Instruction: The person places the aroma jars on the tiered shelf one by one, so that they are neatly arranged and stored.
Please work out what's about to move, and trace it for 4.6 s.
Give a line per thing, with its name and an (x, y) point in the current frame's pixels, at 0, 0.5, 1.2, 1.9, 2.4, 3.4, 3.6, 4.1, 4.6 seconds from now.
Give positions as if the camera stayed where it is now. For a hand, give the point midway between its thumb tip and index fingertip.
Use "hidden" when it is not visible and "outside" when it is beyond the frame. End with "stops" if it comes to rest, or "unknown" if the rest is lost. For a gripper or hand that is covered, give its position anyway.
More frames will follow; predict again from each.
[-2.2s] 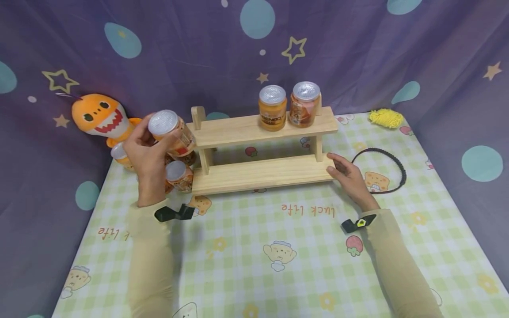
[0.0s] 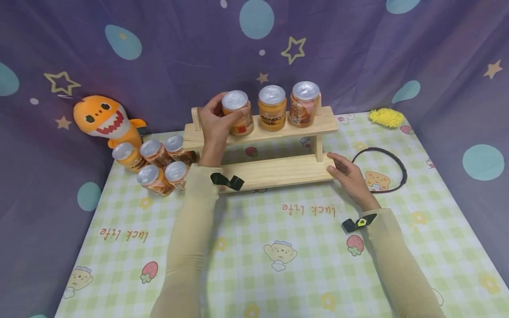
left hand: (233, 101) (236, 100) (222, 97) (187, 105) (151, 113) (116, 146) (117, 153) (131, 164) (141, 171)

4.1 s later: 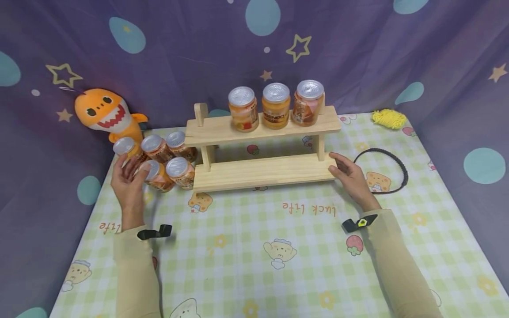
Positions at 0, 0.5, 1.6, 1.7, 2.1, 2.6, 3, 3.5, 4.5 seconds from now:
orange aroma jar with silver lid: (157, 176) (156, 176) (156, 176) (156, 176) (154, 176) (148, 175) (142, 170) (140, 163) (151, 143)
left hand: (132, 160) (142, 166) (147, 170) (146, 170) (143, 171) (137, 168) (131, 164) (127, 156) (139, 135)

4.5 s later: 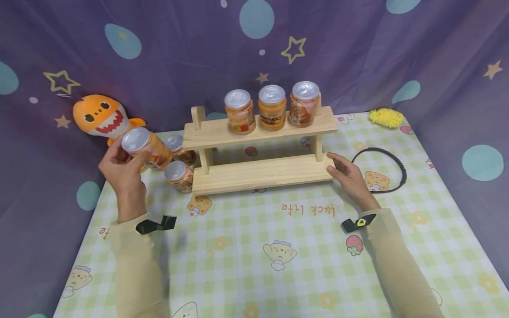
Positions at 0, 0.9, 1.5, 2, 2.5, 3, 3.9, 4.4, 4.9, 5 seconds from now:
orange aroma jar with silver lid: (147, 148) (178, 127) (200, 121) (205, 119) stops
left hand: (136, 139) (169, 118) (193, 109) (198, 107) (199, 106) (196, 105) (157, 127) (150, 145) (165, 163) (167, 165)

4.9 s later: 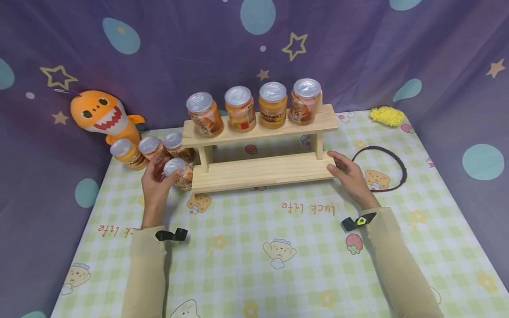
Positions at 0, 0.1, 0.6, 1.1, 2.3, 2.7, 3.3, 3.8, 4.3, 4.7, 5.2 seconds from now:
orange aroma jar with silver lid: (178, 174) (178, 174) (178, 174) (178, 174) (169, 171) (175, 167) (198, 164) (224, 160) (248, 158) (267, 157) (285, 158)
left hand: (164, 161) (167, 163) (171, 167) (171, 168) (160, 162) (167, 159) (191, 154) (217, 150) (243, 149) (263, 149) (284, 150)

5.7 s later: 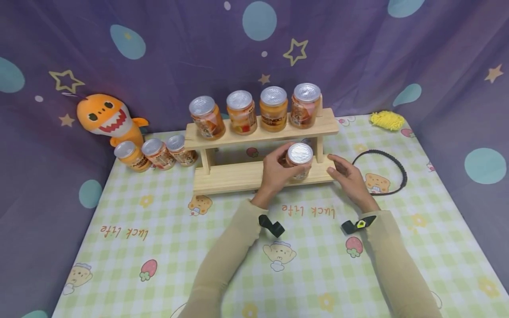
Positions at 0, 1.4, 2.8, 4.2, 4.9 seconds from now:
left hand: (297, 154) (304, 150) (227, 160) (129, 156) (115, 150)

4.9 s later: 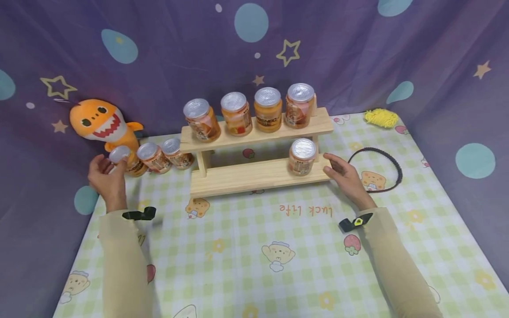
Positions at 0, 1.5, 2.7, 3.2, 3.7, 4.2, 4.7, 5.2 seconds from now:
yellow-orange aroma jar with silver lid: (128, 162) (127, 163) (119, 179) (124, 180) (138, 179) (154, 176) (182, 171) (214, 168)
left hand: (109, 155) (117, 153) (109, 169) (116, 170) (128, 170) (145, 166) (176, 163) (210, 160)

